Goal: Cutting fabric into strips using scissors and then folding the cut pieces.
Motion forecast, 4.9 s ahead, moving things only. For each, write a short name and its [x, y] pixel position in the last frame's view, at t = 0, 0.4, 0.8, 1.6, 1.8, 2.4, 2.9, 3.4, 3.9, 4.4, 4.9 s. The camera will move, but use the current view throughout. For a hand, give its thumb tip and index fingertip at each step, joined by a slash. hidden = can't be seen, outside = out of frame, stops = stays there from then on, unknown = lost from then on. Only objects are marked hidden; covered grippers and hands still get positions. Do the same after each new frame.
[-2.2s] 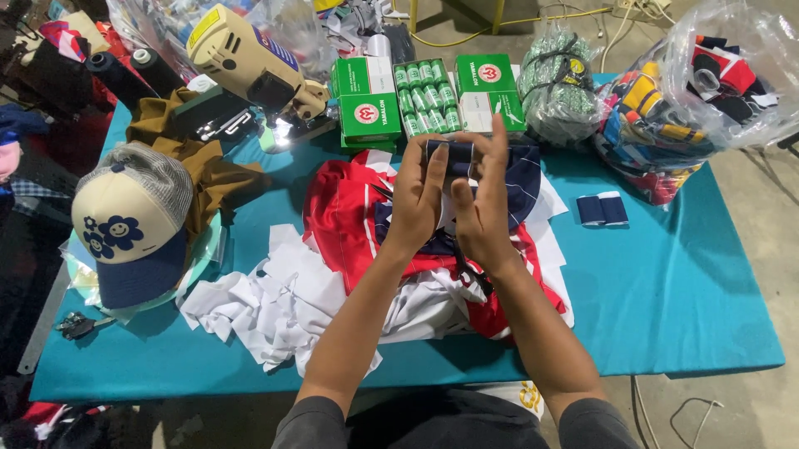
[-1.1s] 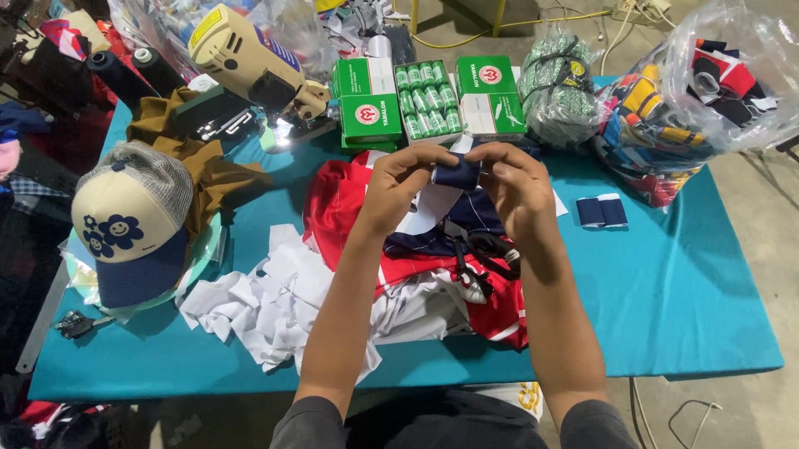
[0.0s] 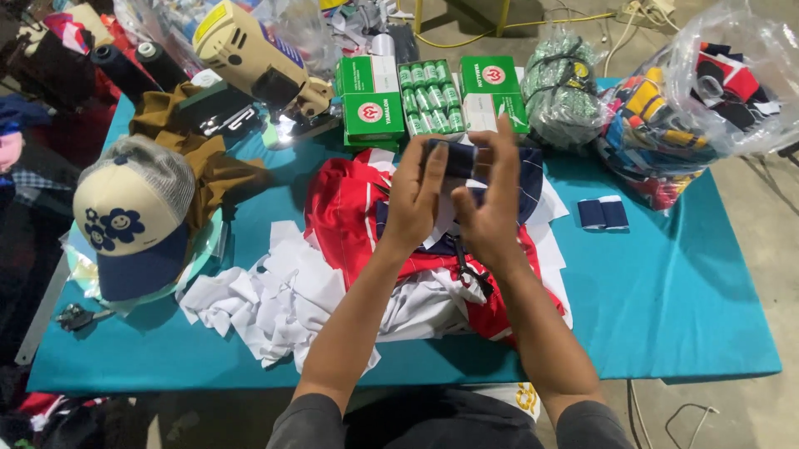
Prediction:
folded navy fabric strip: [453, 160] [457, 161] [471, 155] [467, 172] [471, 164] [462, 163] [463, 154] [459, 175] [461, 162] stops
left hand: [441, 152]/[457, 153] [441, 157]/[458, 149] [467, 166]/[472, 153] [453, 169]/[461, 154] [462, 173]/[464, 154] [456, 158]/[469, 146] [458, 167]/[462, 153] [433, 163]/[457, 155] [455, 165]/[460, 155] [457, 159]/[469, 152] [452, 156]/[469, 148]
right hand: [455, 197]/[486, 124] [476, 175]/[494, 121] [488, 157]/[475, 158] [481, 167]/[478, 154] [493, 158]/[503, 128] [470, 179]/[488, 114] [480, 159]/[470, 155] [485, 160]/[473, 153] [474, 168]/[479, 138] [480, 163]/[509, 117] [463, 177]/[477, 116]

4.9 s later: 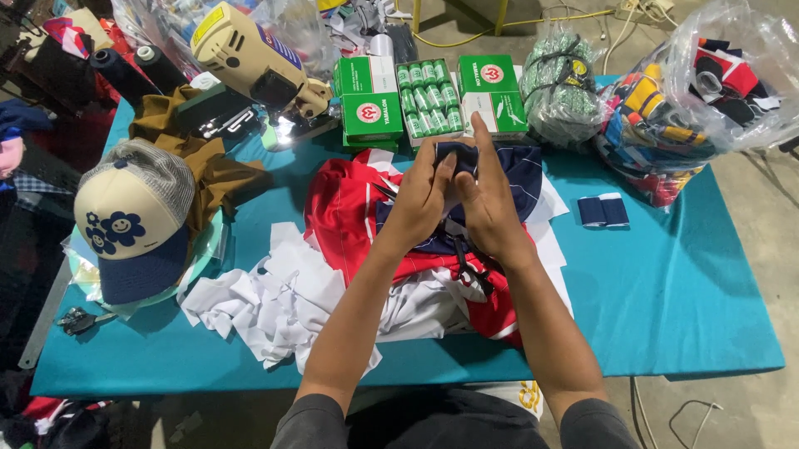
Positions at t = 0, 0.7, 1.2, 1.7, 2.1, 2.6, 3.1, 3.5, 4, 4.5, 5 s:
folded navy fabric strip: [458, 160] [472, 152] [467, 155] [469, 168] [464, 158] [467, 156] [464, 176] [472, 162] [466, 158] [471, 153] [462, 171]
left hand: [450, 154]/[466, 146] [456, 162]/[462, 145] [449, 165]/[454, 148] [449, 158]/[459, 140] [454, 159]/[458, 148] [458, 173]/[461, 154] [440, 174]/[461, 156] [464, 176]/[468, 157] [462, 172]/[462, 154] [460, 165]/[464, 153] [440, 161]/[461, 145]
right hand: [460, 175]/[474, 113] [477, 163]/[472, 153] [475, 167]/[474, 153] [476, 166]/[484, 151] [466, 172]/[469, 154] [472, 168]/[469, 157] [479, 170]/[476, 153] [479, 164]/[487, 143] [472, 168]/[476, 151] [477, 165]/[476, 153] [486, 176]/[476, 160]

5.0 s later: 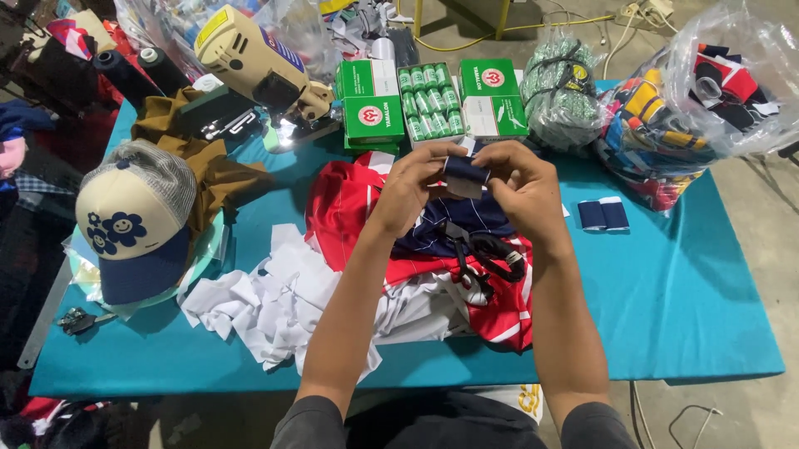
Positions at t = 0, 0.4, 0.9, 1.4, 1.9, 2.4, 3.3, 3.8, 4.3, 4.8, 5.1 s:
folded navy fabric strip: [464, 173] [468, 166] [457, 165] [459, 162] [456, 168] [459, 169] [487, 171] [617, 204] [614, 210] stops
left hand: [442, 162]/[463, 147] [461, 173]/[463, 146] [444, 155]/[452, 151] [444, 155]/[448, 156] [437, 150]/[449, 164] [448, 151]/[454, 167] [474, 172]/[471, 168] [453, 179]/[451, 186] stops
right hand: [487, 178]/[478, 162] [478, 169]/[476, 152] [462, 186]/[460, 173] [457, 172]/[452, 168] [448, 178]/[445, 175] [470, 156]/[457, 167] [493, 181]/[489, 169] [627, 201]/[628, 203] [623, 207]/[624, 209] [635, 205]/[637, 201] [609, 212]/[619, 196]

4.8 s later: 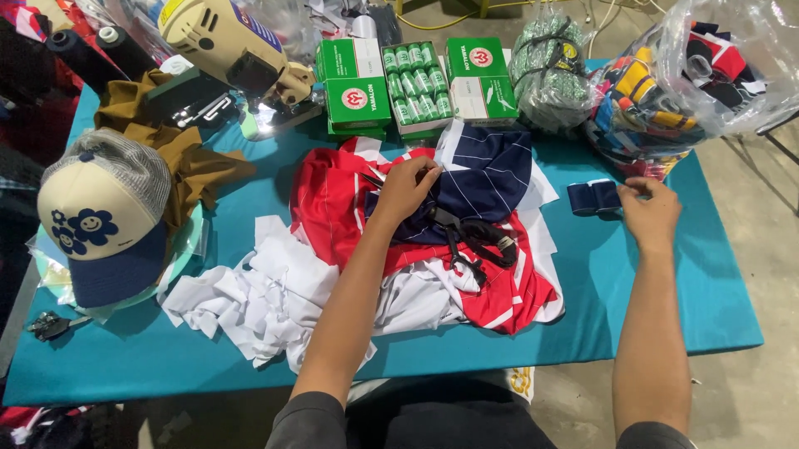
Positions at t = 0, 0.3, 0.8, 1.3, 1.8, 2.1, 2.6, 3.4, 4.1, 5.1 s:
navy pinstriped fabric: [474, 181] [474, 181] [472, 176] [448, 185] [472, 175] [456, 189] [459, 184] [436, 188] [437, 185] [444, 181]
large black scissors: [473, 238] [473, 238] [473, 238] [473, 238] [473, 238] [473, 238] [452, 229] [508, 201] [535, 199] [532, 247]
left hand: [440, 169]/[440, 173] [441, 169]/[440, 174] [462, 170]/[467, 163] [560, 311]/[585, 307] [483, 210]/[458, 166] [422, 183]/[418, 177] [421, 180]/[413, 178] [376, 156]/[374, 157] [378, 156]/[377, 159] [418, 171]/[397, 165]
right hand: [623, 188]/[625, 184] [597, 196]/[607, 179] [470, 189]/[473, 177] [474, 183]/[479, 170] [480, 188]/[479, 182] [477, 186]/[493, 175] [437, 236]/[455, 220] [507, 204]/[498, 186] [519, 201]/[524, 176] [480, 185]/[495, 131]

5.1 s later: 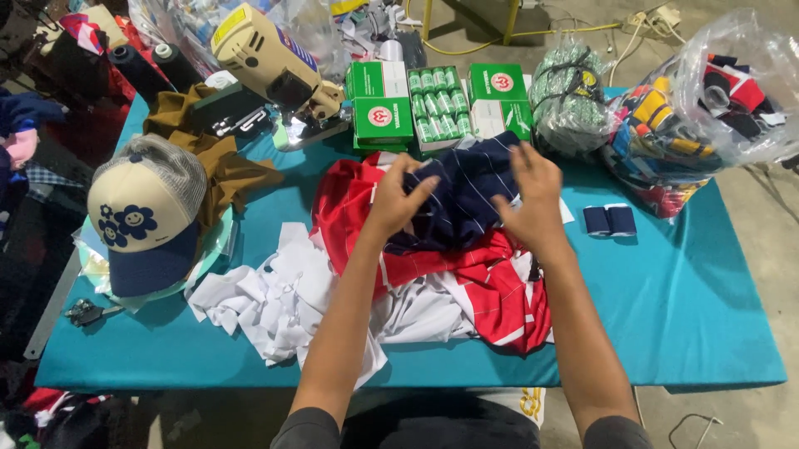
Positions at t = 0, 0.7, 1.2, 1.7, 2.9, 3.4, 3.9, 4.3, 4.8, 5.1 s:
navy pinstriped fabric: [462, 195] [482, 181] [469, 189] [461, 203] [488, 201] [511, 212] [486, 207] [474, 235] [459, 146] [442, 156]
left hand: [437, 183]/[418, 177] [416, 175]/[409, 170] [385, 136]/[376, 124] [398, 137]/[409, 129] [407, 163]/[413, 166] [425, 188]/[422, 166] [398, 176]/[397, 166] [394, 214]/[398, 205] [409, 141]/[356, 79] [396, 194]/[371, 174]
right hand: [496, 200]/[513, 149] [585, 153]/[598, 145] [575, 183]/[600, 177] [525, 224]/[512, 199] [599, 192]/[606, 159] [678, 153]/[676, 160] [603, 129]/[611, 156] [555, 201]/[556, 204] [557, 134]/[599, 110] [502, 188]/[523, 168]

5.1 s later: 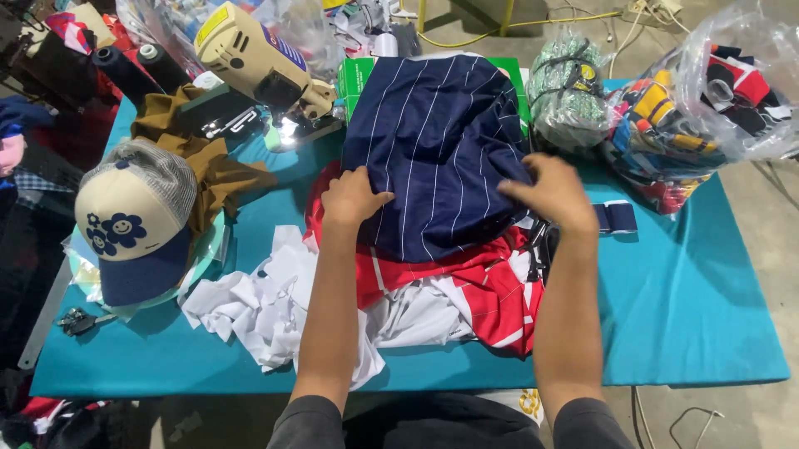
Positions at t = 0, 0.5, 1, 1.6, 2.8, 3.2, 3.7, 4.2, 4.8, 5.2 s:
navy pinstriped fabric: [437, 156] [464, 148] [474, 147] [478, 143] [460, 175] [441, 179] [438, 167] [447, 154] [434, 154] [440, 152]
left hand: [390, 196]/[365, 176] [391, 158]/[391, 132] [417, 187]/[427, 166] [464, 225]/[461, 211] [338, 215]/[346, 209] [303, 220]/[316, 214] [288, 178]/[271, 163] [384, 201]/[385, 207] [402, 227]/[399, 200] [404, 230]/[400, 211]
right hand: [499, 188]/[520, 167] [562, 139]/[592, 107] [477, 220]/[492, 193] [473, 182]/[484, 165] [613, 238]/[607, 201] [586, 211]/[575, 204] [592, 146]/[585, 123] [549, 211]/[580, 180] [555, 154]/[554, 159] [531, 183]/[537, 172]

